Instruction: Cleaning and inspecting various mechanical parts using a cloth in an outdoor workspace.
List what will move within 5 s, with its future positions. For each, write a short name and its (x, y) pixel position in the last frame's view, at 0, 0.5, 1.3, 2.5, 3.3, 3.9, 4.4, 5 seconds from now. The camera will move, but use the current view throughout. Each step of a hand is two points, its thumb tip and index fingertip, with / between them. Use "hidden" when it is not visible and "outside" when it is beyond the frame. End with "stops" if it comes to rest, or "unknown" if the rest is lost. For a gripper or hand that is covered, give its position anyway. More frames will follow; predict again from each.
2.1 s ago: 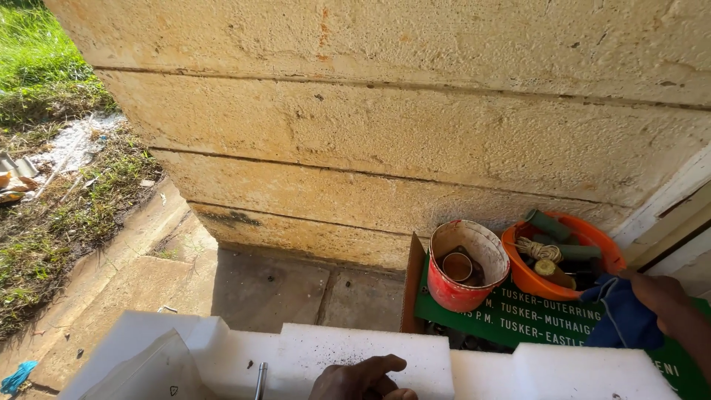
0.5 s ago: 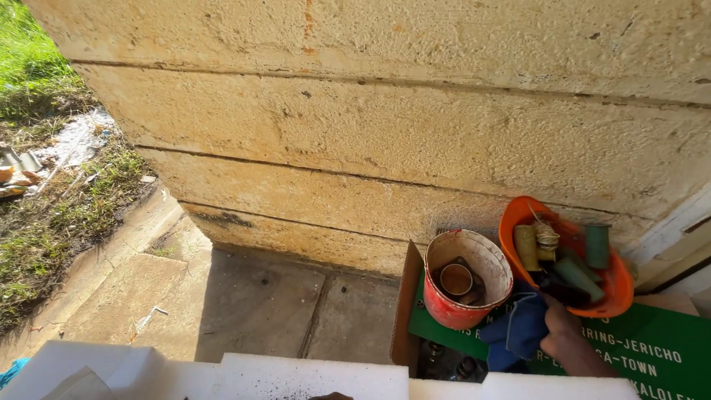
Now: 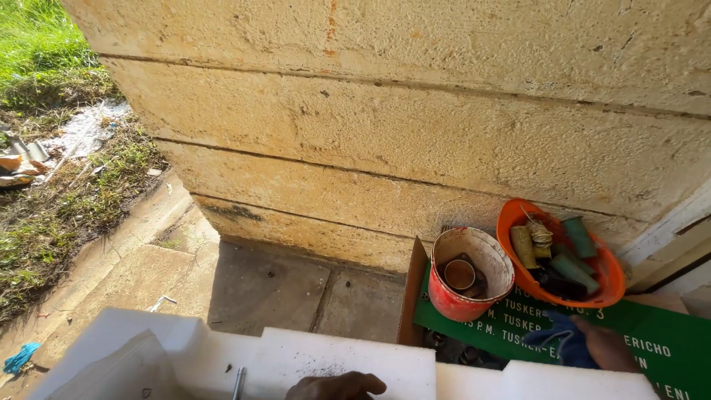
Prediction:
blue cloth: (564, 339) outside outside outside outside outside stops
left hand: outside/(386, 390) outside outside outside (325, 392)/(344, 382) (306, 348)/(342, 360) (315, 353)/(375, 385) (305, 350)/(321, 357)
right hand: (575, 307)/(576, 333) (638, 362)/(618, 379) outside outside outside outside outside outside

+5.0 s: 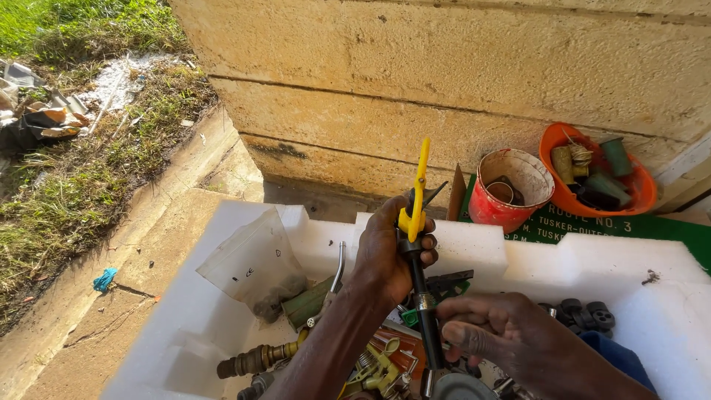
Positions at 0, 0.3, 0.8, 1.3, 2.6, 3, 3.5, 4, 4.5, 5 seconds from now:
sprinkler with yellow heart-shaped frame and black pipe: (413, 242) (405, 243) (393, 246) (385, 245) (411, 250) (437, 237) (505, 245) (541, 244) (517, 264) (493, 258)
left hand: (408, 197)/(419, 205) (389, 198)/(404, 198) (371, 191)/(378, 202) (363, 193)/(371, 209) (395, 199)/(386, 220) (415, 190)/(430, 220) (490, 252)/(492, 211) (472, 287)/(455, 264) (435, 303)/(421, 300) (511, 287)/(496, 266)
right hand: (444, 329)/(429, 314) (441, 333)/(427, 348) (472, 313)/(441, 326) (465, 306)/(439, 341) (437, 322)/(447, 349) (449, 320)/(445, 288) (478, 309)/(496, 307) (548, 315)/(542, 314) (535, 336)/(525, 303) (528, 314)/(511, 288)

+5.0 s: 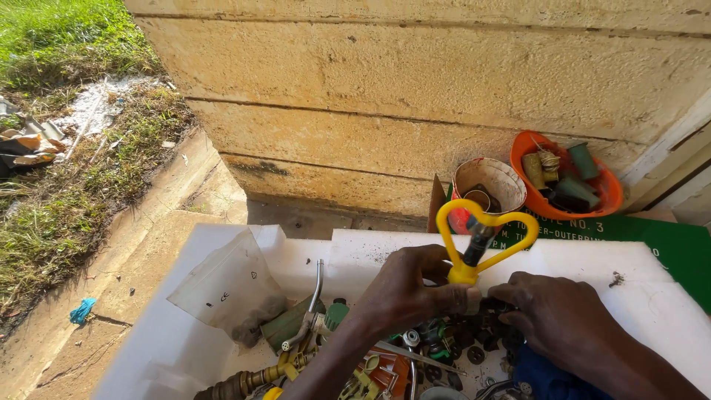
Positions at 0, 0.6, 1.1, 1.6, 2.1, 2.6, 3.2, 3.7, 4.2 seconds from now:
sprinkler with yellow heart-shaped frame and black pipe: (467, 267) (454, 261) (454, 260) (450, 256) (455, 260) (457, 261) (455, 259) stops
left hand: (480, 295)/(467, 275) (475, 279)/(471, 281) (475, 278)/(466, 286) (473, 278)/(462, 283) (474, 290)/(468, 272) (478, 288)/(474, 263) (476, 284)/(473, 266) (477, 284)/(469, 273) (475, 268)/(478, 250)
right hand: (504, 319)/(487, 294) (478, 295)/(485, 248) (494, 304)/(461, 242) (502, 290)/(474, 243) (533, 262)/(517, 219) (496, 288)/(471, 238) (499, 283)/(481, 231) (520, 265)/(507, 215) (511, 256)/(506, 238)

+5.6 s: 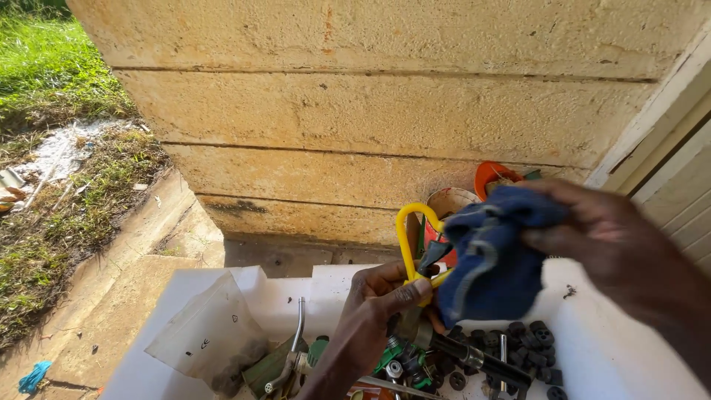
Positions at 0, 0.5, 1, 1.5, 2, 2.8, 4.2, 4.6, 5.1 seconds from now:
blue cloth: (494, 253) (471, 261) (481, 255) (451, 305) (453, 313) (482, 295) (482, 309) (477, 294) (471, 303)
sprinkler with yellow heart-shaped frame and black pipe: (424, 289) (421, 289) (404, 277) (431, 260) (440, 267) (410, 277) (421, 307) (416, 285) (408, 282)
left hand: (428, 284)/(437, 288) (433, 279)/(439, 296) (401, 256)/(414, 268) (427, 267)/(444, 267) (431, 274)/(439, 276) (361, 234)/(401, 253) (427, 282)/(418, 287) (408, 259)/(393, 269) (399, 258)/(378, 262)
right hand: (528, 242)/(504, 200) (487, 235)/(471, 230) (510, 238)/(507, 224) (452, 276)/(448, 268) (443, 287)/(435, 280) (481, 261)/(479, 279) (476, 272)/(496, 296) (485, 252)/(483, 283) (474, 263)/(461, 281)

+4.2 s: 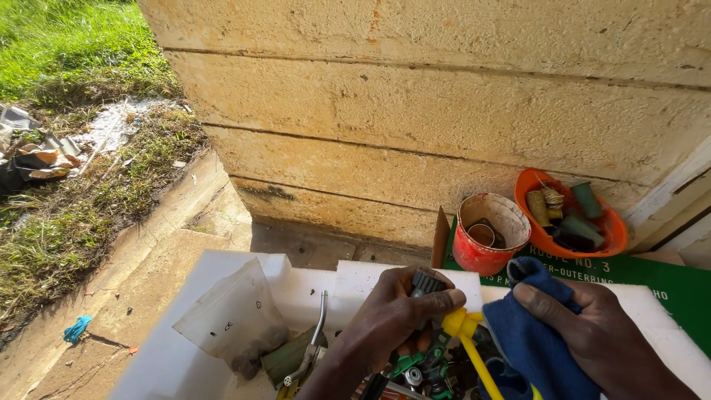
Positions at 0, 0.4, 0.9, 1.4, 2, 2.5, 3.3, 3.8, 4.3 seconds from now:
blue cloth: (533, 339) (529, 321) (521, 330) (509, 333) (520, 335) (545, 322) (501, 354) (507, 355) (491, 361)
sprinkler with yellow heart-shaped frame and black pipe: (455, 322) (451, 297) (443, 292) (431, 282) (439, 290) (463, 278) (472, 300) (484, 310) (475, 303)
left hand: (465, 296)/(454, 300) (445, 269)/(426, 276) (436, 267)/(411, 267) (419, 257)/(418, 269) (426, 263)/(425, 268) (443, 263)/(462, 283) (446, 257)/(457, 339) (457, 265)/(476, 332) (448, 261)/(464, 325)
right hand: (518, 290)/(538, 319) (530, 269)/(523, 302) (516, 280)/(498, 296) (518, 268)/(531, 312) (513, 292)/(511, 309) (551, 261)/(552, 282) (500, 313)/(488, 299) (518, 306)/(502, 305) (507, 311)/(497, 303)

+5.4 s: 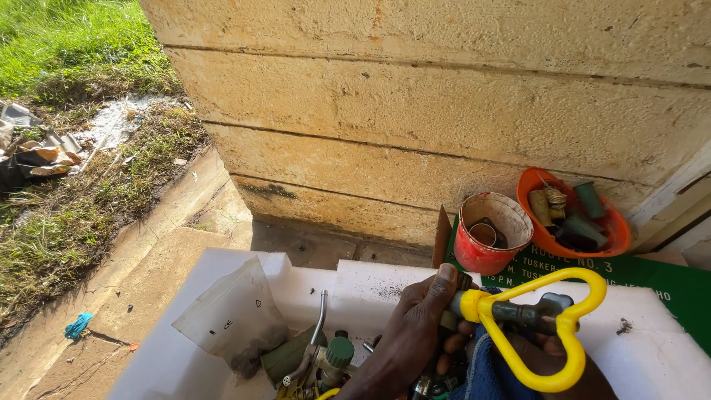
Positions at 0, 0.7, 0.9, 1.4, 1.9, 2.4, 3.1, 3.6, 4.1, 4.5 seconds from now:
blue cloth: (492, 369) (540, 335) (539, 342) (546, 348) (542, 351) (551, 346) (534, 302) (496, 285) stops
sprinkler with yellow heart-shaped frame and black pipe: (478, 307) (503, 379) (509, 384) (501, 377) (500, 376) (507, 376) (491, 349) (443, 301) (438, 297) (440, 295)
left hand: (450, 263)/(474, 309) (502, 324)/(499, 369) (507, 327)/(499, 371) (507, 328)/(495, 377) (508, 330)/(517, 367) (508, 322)/(507, 370) (483, 292)/(469, 360) (429, 252)/(412, 317) (427, 250)/(424, 305) (425, 250)/(417, 311)
right hand: (540, 389)/(521, 365) (504, 355)/(508, 346) (507, 369)/(511, 350) (520, 362)/(519, 352) (518, 373)/(509, 349) (526, 363)/(520, 350) (511, 322)/(500, 301) (456, 279)/(449, 269) (457, 272)/(463, 270) (458, 277)/(455, 274)

